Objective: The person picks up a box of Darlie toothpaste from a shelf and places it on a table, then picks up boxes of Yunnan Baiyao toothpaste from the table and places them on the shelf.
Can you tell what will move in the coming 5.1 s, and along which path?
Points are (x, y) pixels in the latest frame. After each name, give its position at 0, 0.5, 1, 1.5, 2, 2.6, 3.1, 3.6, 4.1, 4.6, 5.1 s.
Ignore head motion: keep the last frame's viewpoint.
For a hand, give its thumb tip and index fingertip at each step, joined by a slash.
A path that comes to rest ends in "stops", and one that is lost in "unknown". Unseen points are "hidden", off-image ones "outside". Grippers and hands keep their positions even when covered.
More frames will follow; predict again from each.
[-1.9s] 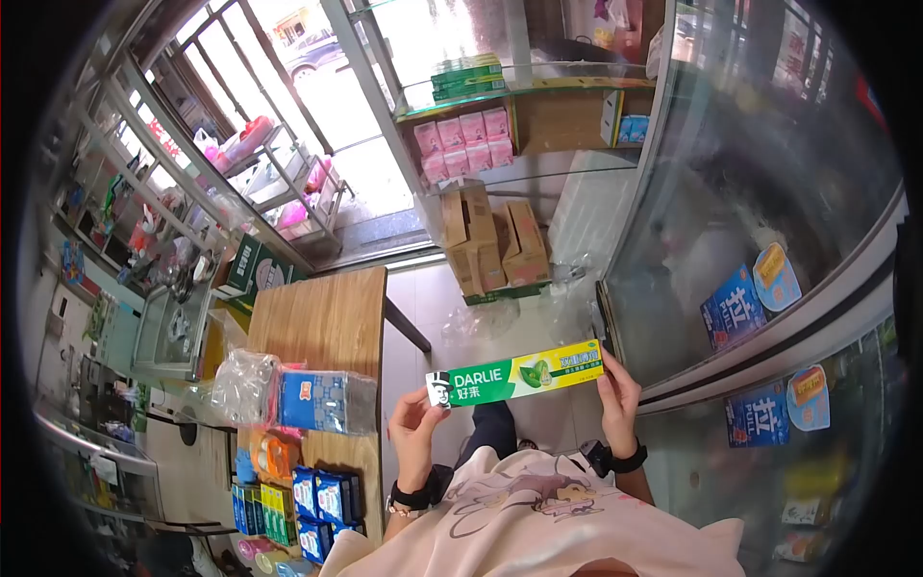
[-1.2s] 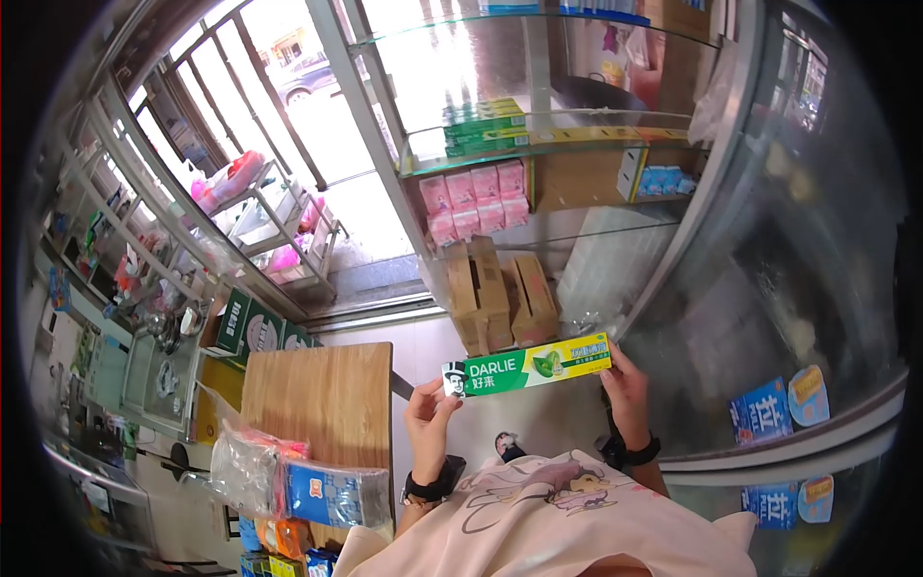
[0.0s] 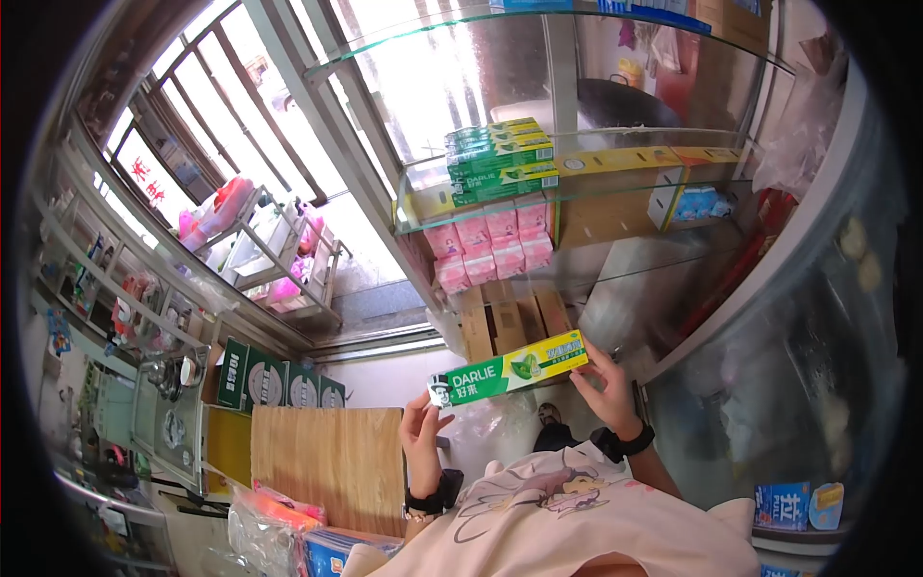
green and yellow Darlie toothpaste box: (509, 371) (521, 237) (508, 168) (500, 167) (501, 168) (506, 174) (506, 174) (506, 174) hidden hidden hidden
left hand: (433, 409)/(434, 393) (457, 271)/(450, 248) (462, 191)/(451, 176) (469, 187)/(456, 174) (471, 189)/(460, 175) (464, 227)/(434, 207) (449, 510)/(442, 506) outside/(465, 574) outside outside outside
right hand: (576, 377)/(580, 337) (585, 252)/(593, 213) (551, 177)/(564, 149) (539, 174)/(556, 148) (544, 174)/(556, 149) (550, 185)/(574, 151) (474, 329)/(449, 326) (431, 509)/(408, 522) outside outside outside

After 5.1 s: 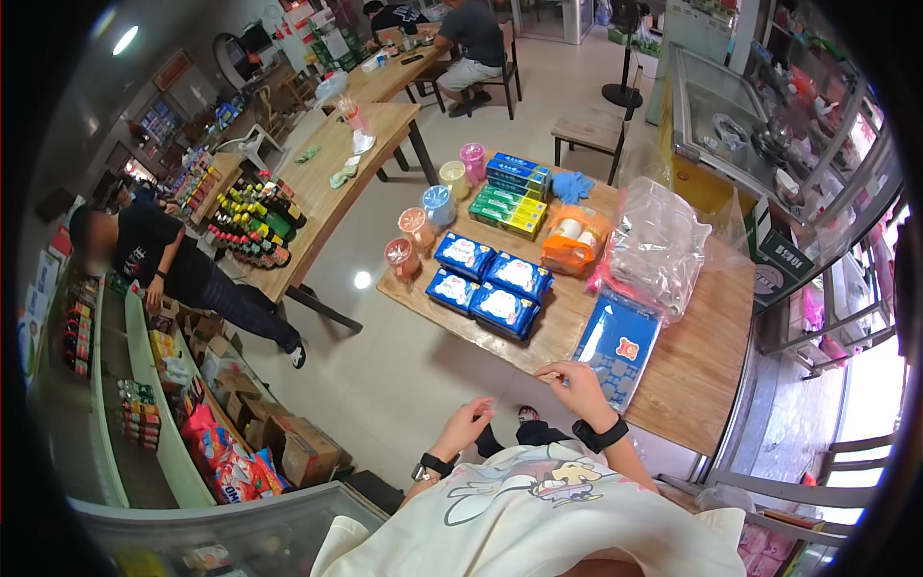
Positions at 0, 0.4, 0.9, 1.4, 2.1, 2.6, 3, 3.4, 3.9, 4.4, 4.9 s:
green and yellow Darlie toothpaste box: (505, 218) (505, 218) (505, 218) (505, 218) (505, 218) (503, 219) (503, 223) (493, 208) (450, 228) (434, 322) (500, 449)
left hand: (492, 414)/(491, 400) (470, 382)/(471, 367) (375, 337)/(378, 327) (383, 324)/(391, 316) (433, 223)/(444, 225) (477, 204)/(471, 206) (477, 209)/(476, 209) (449, 194)/(455, 191) (391, 223)/(398, 196) (385, 283)/(400, 260) (461, 385)/(491, 369)
right hand: (556, 382)/(542, 374) (533, 351)/(521, 341) (393, 310)/(384, 311) (423, 314)/(415, 313) (475, 237)/(469, 228) (524, 233)/(543, 228) (518, 234)/(530, 228) (514, 230)/(532, 215) (480, 257)/(500, 250) (448, 390)/(466, 381) (468, 516)/(501, 528)

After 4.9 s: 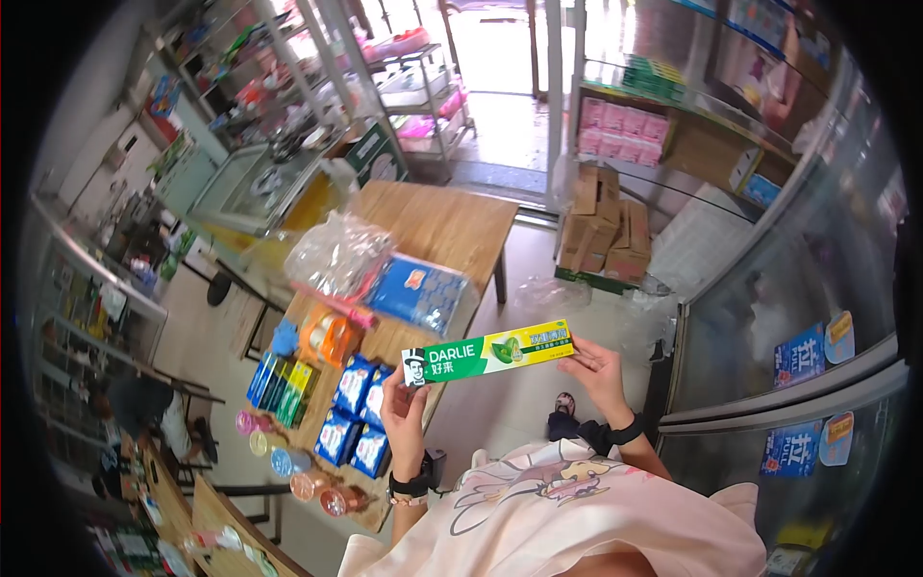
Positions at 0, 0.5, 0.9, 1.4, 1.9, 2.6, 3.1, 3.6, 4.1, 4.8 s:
green and yellow Darlie toothpaste box: (487, 353) (636, 256) (667, 244) (664, 179) (641, 136) (649, 82) (659, 40) (652, 54) stops
left hand: (427, 392)/(408, 364) (580, 282)/(570, 252) (617, 265)/(609, 238) (621, 185)/(614, 165) (602, 139)/(600, 125) (610, 87)/(609, 72) (629, 32)/(628, 31) (631, 46)/(628, 49) (633, 48)/(629, 48) (619, 65)/(613, 57)
right hand: (562, 365)/(565, 332) (683, 285)/(686, 261) (706, 271)/(708, 255) (698, 210)/(702, 200) (675, 164)/(679, 159) (684, 109)/(687, 105) (691, 61)/(689, 59) (678, 71)/(674, 69) (679, 68)/(674, 67) (698, 92)/(694, 88)

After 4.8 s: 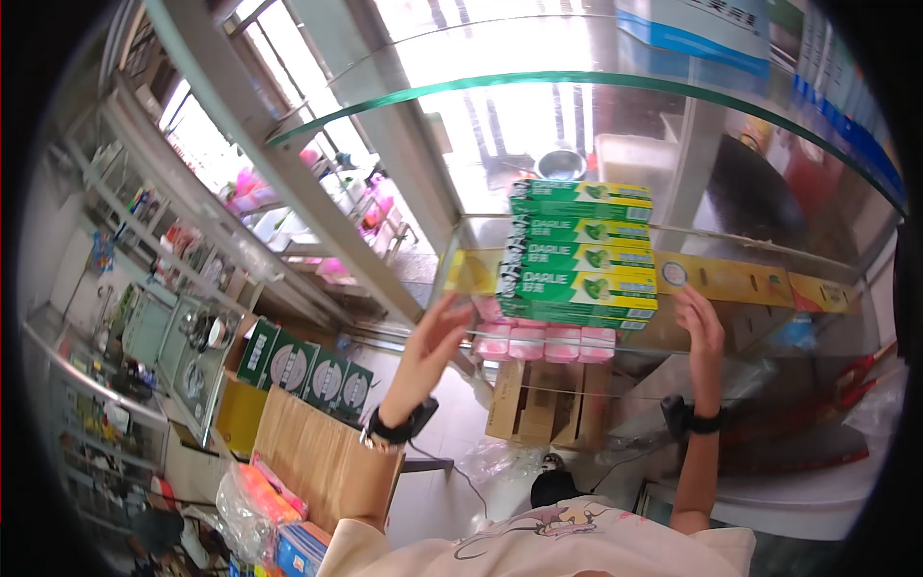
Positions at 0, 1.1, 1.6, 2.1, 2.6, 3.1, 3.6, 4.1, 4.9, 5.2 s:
left hand: (461, 333)/(456, 294) outside outside outside outside outside outside outside outside outside
right hand: (685, 313)/(680, 289) outside outside outside outside outside outside outside (255, 576)/(251, 563) outside/(260, 572)

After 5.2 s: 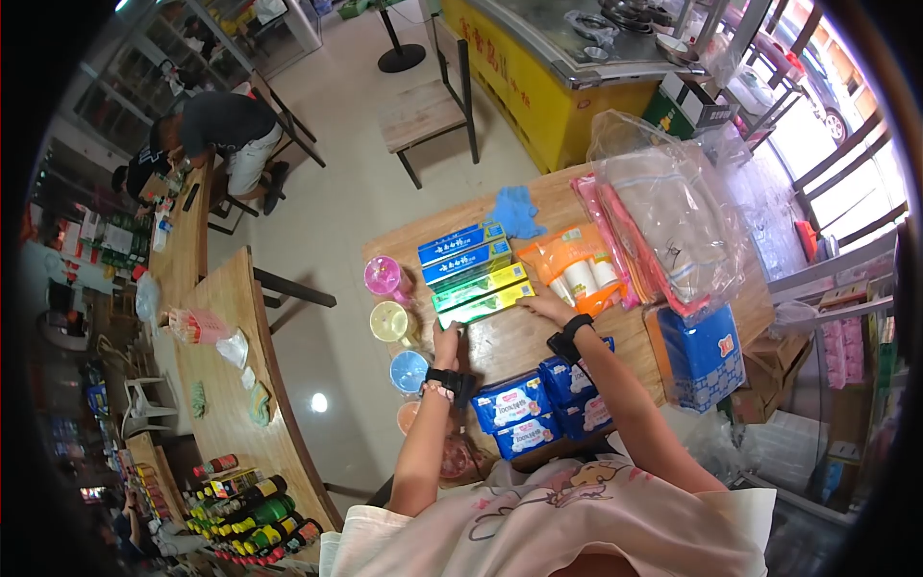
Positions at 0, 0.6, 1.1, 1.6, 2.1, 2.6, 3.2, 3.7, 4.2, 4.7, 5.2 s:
green and yellow Darlie toothpaste box: (486, 304) (534, 343) (689, 431) (770, 512) (773, 551) (794, 519) (845, 452) (851, 432) hidden hidden hidden
left hand: (456, 321)/(451, 313) (486, 363)/(459, 338) (643, 450)/(632, 411) (739, 524)/(758, 493) (761, 548)/(788, 530) (789, 508)/(810, 491) (844, 433)/(859, 416) (851, 413)/(863, 397) unknown
right hand: (517, 303)/(516, 289) (603, 382)/(613, 338) (716, 490)/(746, 452) (757, 556)/(789, 535) outside/(775, 575) (779, 554)/(792, 546) (833, 488)/(842, 486) (840, 469)/(848, 465) unknown

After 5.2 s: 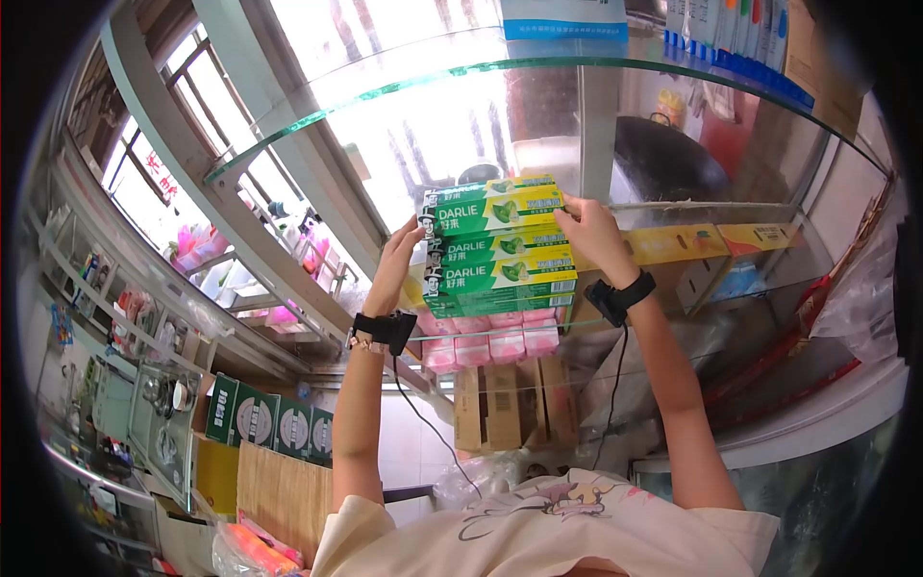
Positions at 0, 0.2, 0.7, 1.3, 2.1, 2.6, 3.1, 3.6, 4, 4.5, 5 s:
left hand: (419, 231)/(418, 218) (423, 234)/(420, 221) (421, 247)/(418, 231) (357, 507)/(360, 491) outside outside outside unknown
right hand: (559, 212)/(562, 193) (553, 220)/(554, 203) (552, 232)/(557, 208) (541, 373)/(540, 359) outside outside outside outside outside outside outside

